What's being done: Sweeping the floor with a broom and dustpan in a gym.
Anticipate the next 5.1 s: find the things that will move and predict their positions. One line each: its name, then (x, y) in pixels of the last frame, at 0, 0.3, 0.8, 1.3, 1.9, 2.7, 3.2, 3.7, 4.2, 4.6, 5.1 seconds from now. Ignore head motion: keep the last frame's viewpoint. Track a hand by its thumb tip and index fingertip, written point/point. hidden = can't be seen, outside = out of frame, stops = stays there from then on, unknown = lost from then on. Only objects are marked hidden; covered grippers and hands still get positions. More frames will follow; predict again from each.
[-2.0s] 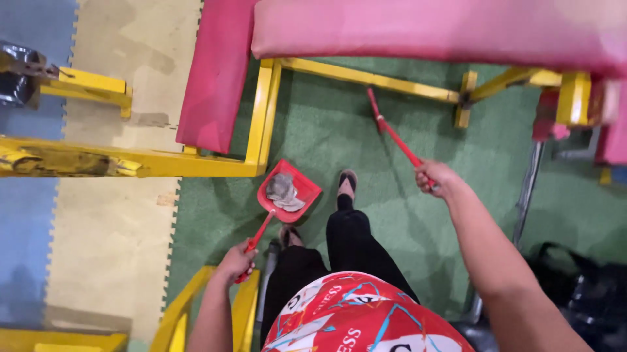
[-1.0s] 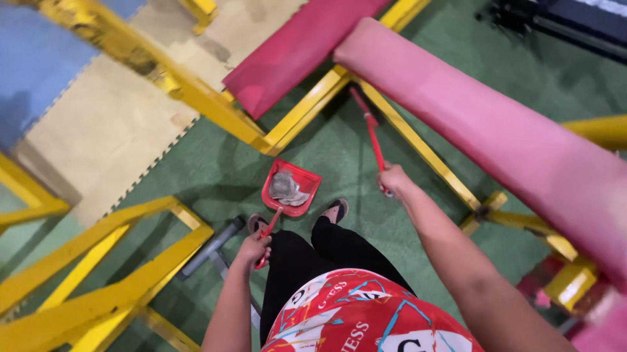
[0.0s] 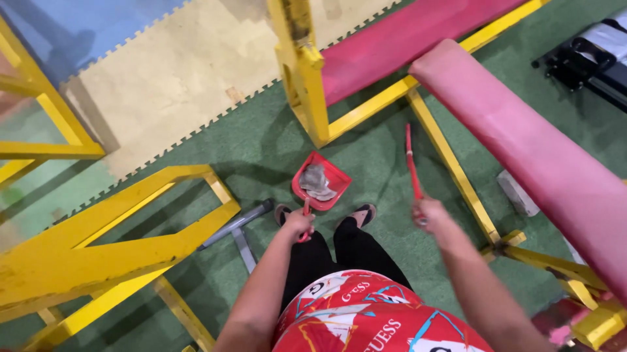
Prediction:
red long-handled dustpan: (319, 184) (295, 183) (228, 179) (241, 179) (263, 187) (266, 189) (264, 192) (263, 196) (257, 192) (258, 190) (252, 180)
red broom with black bristles: (410, 164) (332, 188) (257, 160) (203, 67) (277, 170) (281, 168) (237, 112) (258, 159) (233, 154) (252, 164) (252, 152)
left hand: (315, 216)/(314, 213) (299, 214)/(299, 211) (243, 223)/(244, 215) (267, 216)/(264, 213) (294, 204)/(291, 204) (294, 207)/(293, 206) (294, 208)/(293, 206) (300, 210)/(297, 209) (286, 200)/(287, 199) (285, 190)/(284, 190) (284, 195)/(280, 196)
right hand: (413, 204)/(415, 203) (354, 229)/(354, 223) (321, 204)/(316, 182) (246, 96)/(239, 94) (341, 155)/(326, 151) (342, 157)/(326, 153) (298, 131)/(282, 121) (314, 135)/(300, 135) (290, 145)/(290, 144) (311, 130)/(294, 129) (310, 141)/(293, 142)

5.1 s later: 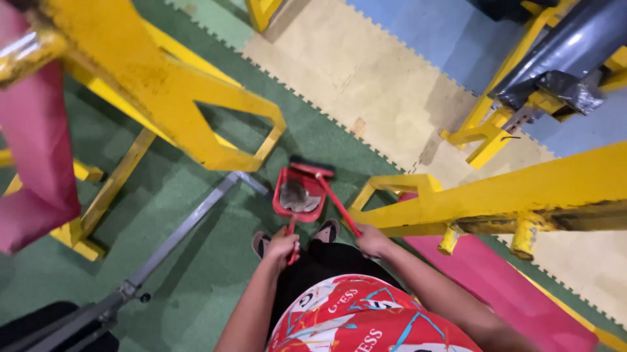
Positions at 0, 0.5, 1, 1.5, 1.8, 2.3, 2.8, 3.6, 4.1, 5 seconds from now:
red long-handled dustpan: (299, 197) (317, 145) (316, 120) (317, 113) (316, 113) (315, 111) (359, 56) (393, 44) (396, 34) (393, 20)
red broom with black bristles: (326, 189) (367, 129) (422, 89) (335, 134) (407, 111) (333, 117) (430, 45) (425, 53) outside (457, 26)
left hand: (297, 233)/(295, 228) (294, 193)/(291, 186) (295, 144)/(293, 144) (296, 132)/(294, 131) (293, 131)/(292, 131) (285, 138)/(286, 133) (319, 100)/(316, 92) (370, 70)/(369, 67) (361, 49)/(353, 49) (359, 35)/(360, 36)
right hand: (359, 241)/(350, 222) (374, 211)/(380, 187) (397, 130)/(400, 127) (342, 200)/(347, 184) (377, 174)/(393, 165) (337, 173)/(346, 164) (409, 105)/(419, 98) (422, 110)/(424, 103) (494, 34)/(493, 31) (463, 84)/(465, 77)

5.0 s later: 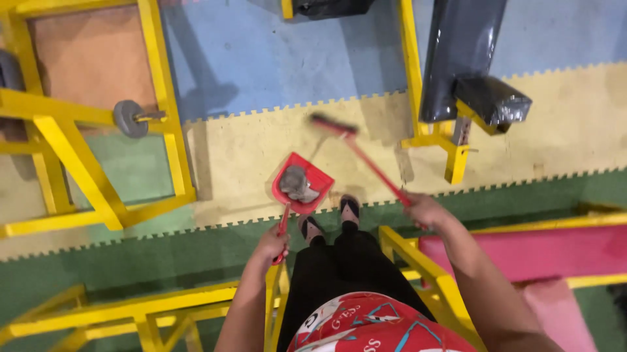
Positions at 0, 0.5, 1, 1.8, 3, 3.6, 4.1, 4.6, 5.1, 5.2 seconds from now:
red long-handled dustpan: (301, 186) (303, 189) (296, 190) (255, 192) (258, 210) (266, 230) (267, 239) (239, 214) (223, 205) (223, 206)
red broom with black bristles: (357, 151) (335, 203) (399, 194) (276, 153) (256, 125) (281, 212) (249, 195) (182, 109) (212, 148) (225, 173)
left hand: (289, 234)/(289, 226) (290, 226)/(290, 221) (286, 223)/(288, 219) (254, 247)/(254, 238) (284, 243)/(280, 237) (303, 250)/(299, 247) (302, 272)/(291, 270) (283, 234)/(276, 232) (260, 205)/(259, 206) (258, 204)/(257, 206)
right hand: (405, 212)/(399, 190) (349, 277)/(352, 253) (397, 253)/(401, 240) (330, 199)/(325, 179) (308, 113)/(300, 108) (331, 208)/(318, 199) (312, 185)/(301, 169) (218, 92)/(216, 88) (261, 129)/(254, 131) (261, 136)/(250, 135)

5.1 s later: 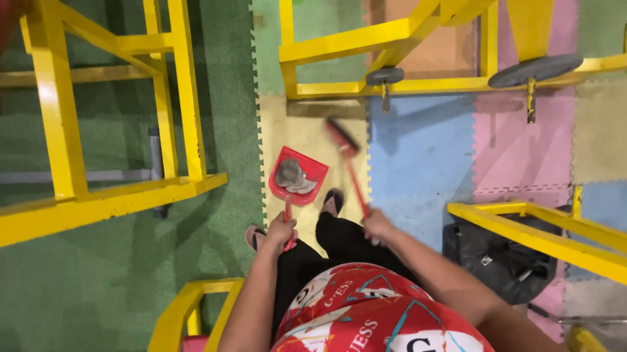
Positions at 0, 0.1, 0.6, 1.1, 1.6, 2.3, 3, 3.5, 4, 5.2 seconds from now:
red long-handled dustpan: (297, 178) (296, 179) (287, 185) (277, 192) (265, 219) (264, 220) (272, 206) (300, 155) (330, 124) (388, 140)
red broom with black bristles: (351, 164) (328, 185) (332, 131) (302, 190) (264, 121) (279, 156) (306, 202) (432, 140) (368, 147) (389, 173)
left hand: (295, 221)/(293, 213) (297, 219)/(293, 212) (292, 232)/(287, 225) (292, 234)/(289, 229) (290, 254)/(285, 249) (281, 254)/(275, 246) (280, 252)/(273, 240) (287, 180)/(289, 175) (314, 139)/(311, 139) (354, 149)/(355, 137)
right hand: (366, 221)/(363, 207) (364, 234)/(363, 214) (372, 184)/(368, 163) (366, 222)/(355, 202) (308, 152)/(307, 151) (342, 182)/(333, 167) (373, 232)/(362, 215) (454, 166)/(456, 171) (367, 201)/(367, 196) (368, 231)/(378, 215)

